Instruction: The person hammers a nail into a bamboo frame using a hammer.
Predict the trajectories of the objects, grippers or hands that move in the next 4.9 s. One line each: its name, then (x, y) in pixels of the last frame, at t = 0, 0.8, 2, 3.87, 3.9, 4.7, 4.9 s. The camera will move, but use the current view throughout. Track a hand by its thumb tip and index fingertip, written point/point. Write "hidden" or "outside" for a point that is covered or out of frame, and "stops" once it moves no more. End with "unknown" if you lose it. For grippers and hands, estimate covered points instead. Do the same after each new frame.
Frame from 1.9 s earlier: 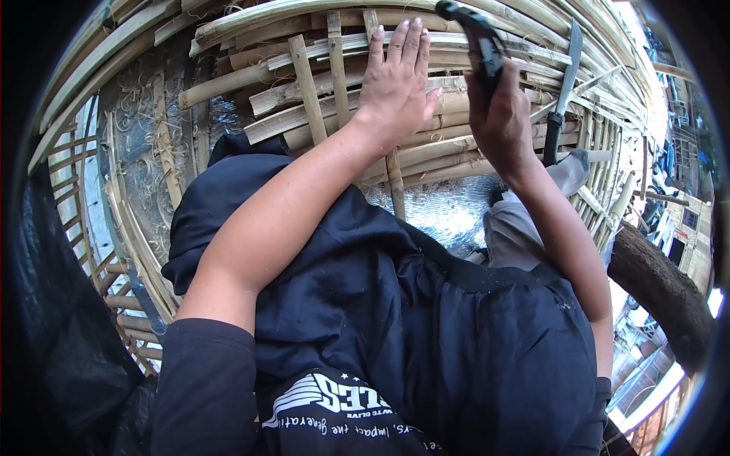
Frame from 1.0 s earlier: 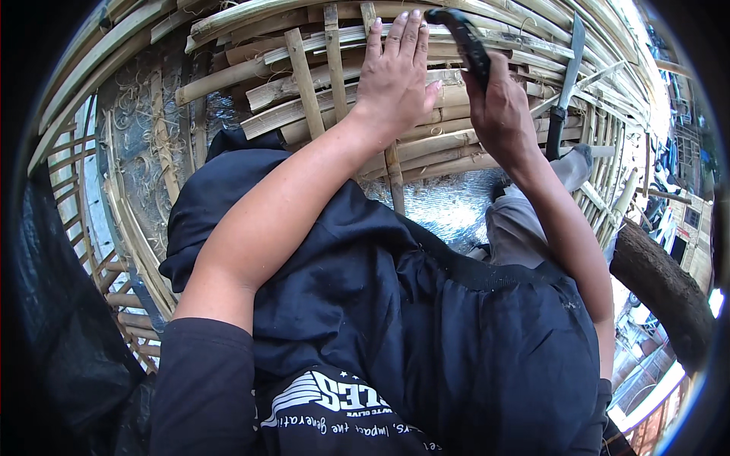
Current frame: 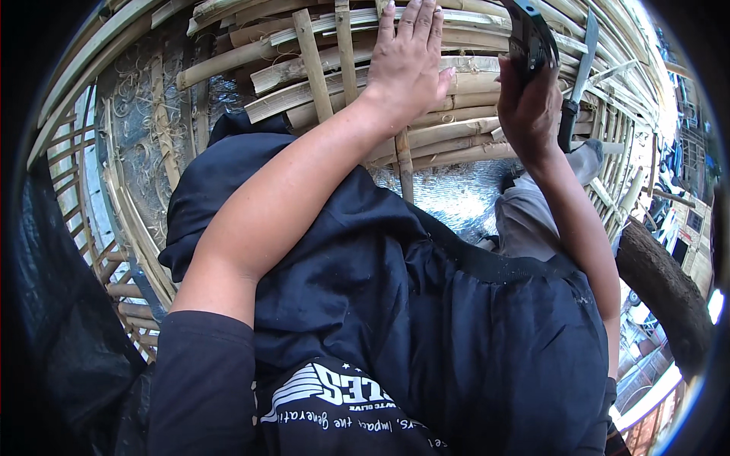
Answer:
black multi-tool claw hammer: (530, 40) (528, 40) (490, 39) (566, 90) (567, 92) (512, 110) (506, 114)
right hand: (494, 59)/(512, 48) (494, 60)/(512, 49) (487, 61)/(510, 51) (558, 86)/(548, 88) (560, 88)/(550, 88) (513, 115)/(510, 124) (515, 113)/(502, 123)

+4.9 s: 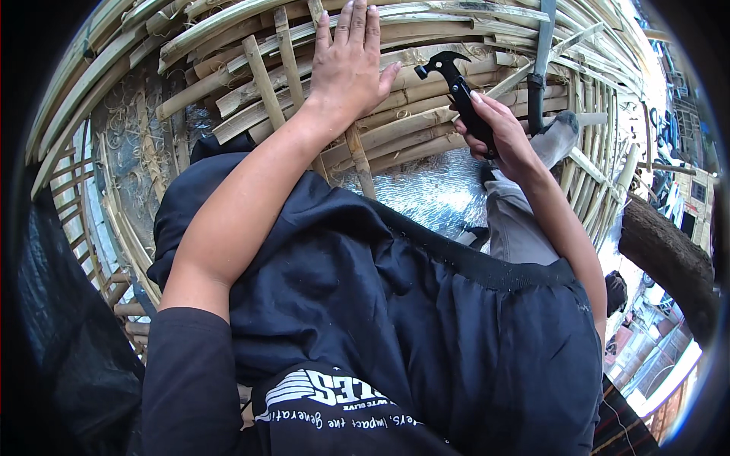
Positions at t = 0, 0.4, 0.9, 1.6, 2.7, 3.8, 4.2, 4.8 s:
black multi-tool claw hammer: (464, 99) (459, 91) (454, 82) (473, 74) (427, 31) (430, 20) (421, 23) (421, 31)
right hand: (472, 96)/(462, 109) (467, 90)/(457, 101) (449, 101)/(453, 99) (475, 76)/(458, 83) (420, 50)/(431, 38) (420, 44)/(436, 33) (413, 51)/(424, 33) (420, 50)/(434, 36)

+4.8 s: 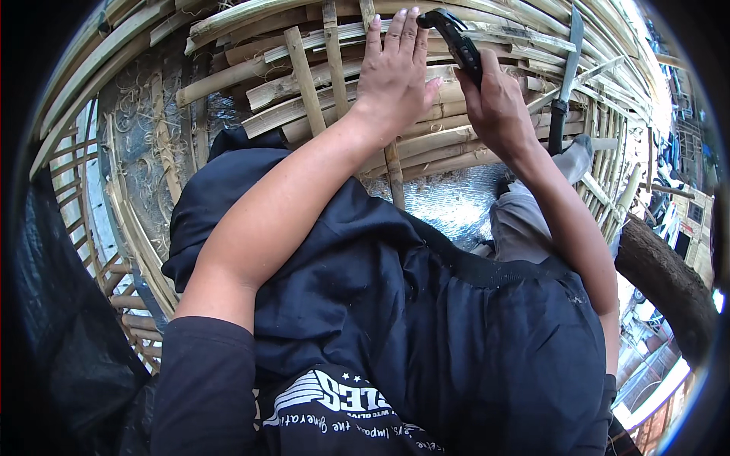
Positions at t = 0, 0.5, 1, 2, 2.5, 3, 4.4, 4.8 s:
black multi-tool claw hammer: (464, 49) (456, 50) (481, 42) (503, 38) (463, 46) (456, 50) (473, 42) (500, 43)
right hand: (461, 68)/(476, 56) (454, 69)/(469, 56) (463, 58)/(476, 46) (478, 52)/(491, 47) (458, 67)/(472, 50) (454, 69)/(470, 55) (461, 65)/(478, 54) (466, 62)/(484, 53)

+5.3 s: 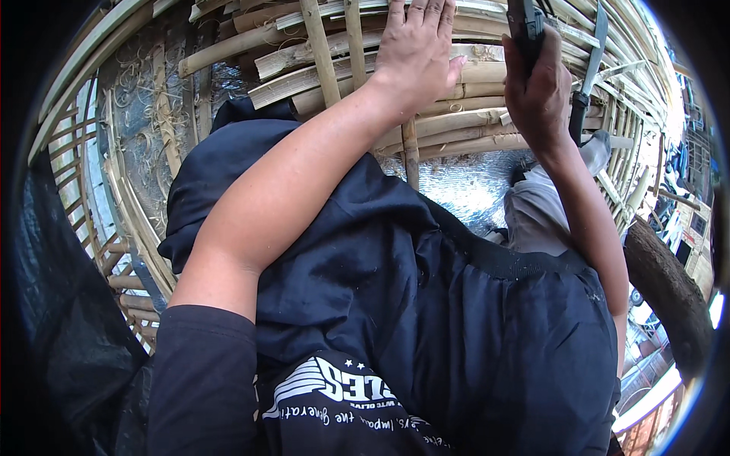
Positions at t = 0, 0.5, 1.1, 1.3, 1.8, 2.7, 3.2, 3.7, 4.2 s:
black multi-tool claw hammer: (526, 23) (509, 22) (538, 32) (507, 28) (499, 24) (538, 29) (537, 28) (519, 33) (546, 32)
right hand: (498, 40)/(518, 35) (494, 39)/(510, 29) (499, 42)/(512, 39) (492, 43)/(504, 42) (492, 40)/(506, 36) (497, 43)/(514, 37) (509, 42)/(527, 36) (491, 49)/(508, 40) (524, 43)/(530, 54)

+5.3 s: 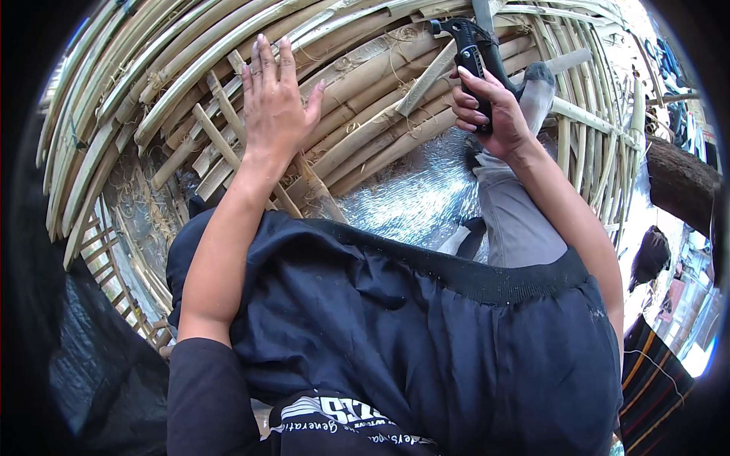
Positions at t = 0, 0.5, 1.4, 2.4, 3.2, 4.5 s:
black multi-tool claw hammer: (471, 66) (483, 78) (480, 77) (472, 78) (470, 74) (329, 35)
left hand: (322, 79)/(287, 37) (281, 63)/(254, 39) (283, 64)/(275, 36) (322, 85)/(289, 46) (344, 84)/(298, 44) (340, 81)/(299, 42)
right hand: (466, 69)/(452, 72) (471, 81)/(464, 78) (470, 83)/(469, 87) (468, 90)/(464, 90) (467, 85)/(470, 96) (335, 54)/(346, 39)

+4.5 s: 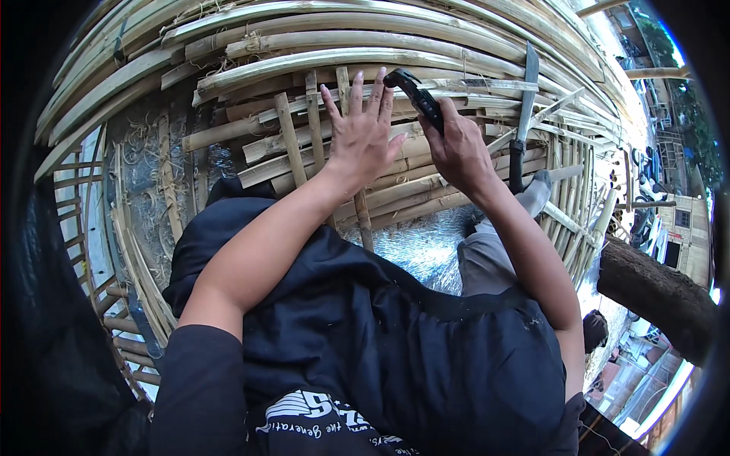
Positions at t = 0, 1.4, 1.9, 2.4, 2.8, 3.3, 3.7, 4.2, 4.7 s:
black multi-tool claw hammer: (425, 101) (438, 92) (435, 94) (433, 100) (441, 96) (422, 102) (420, 105) (419, 106) (426, 104)

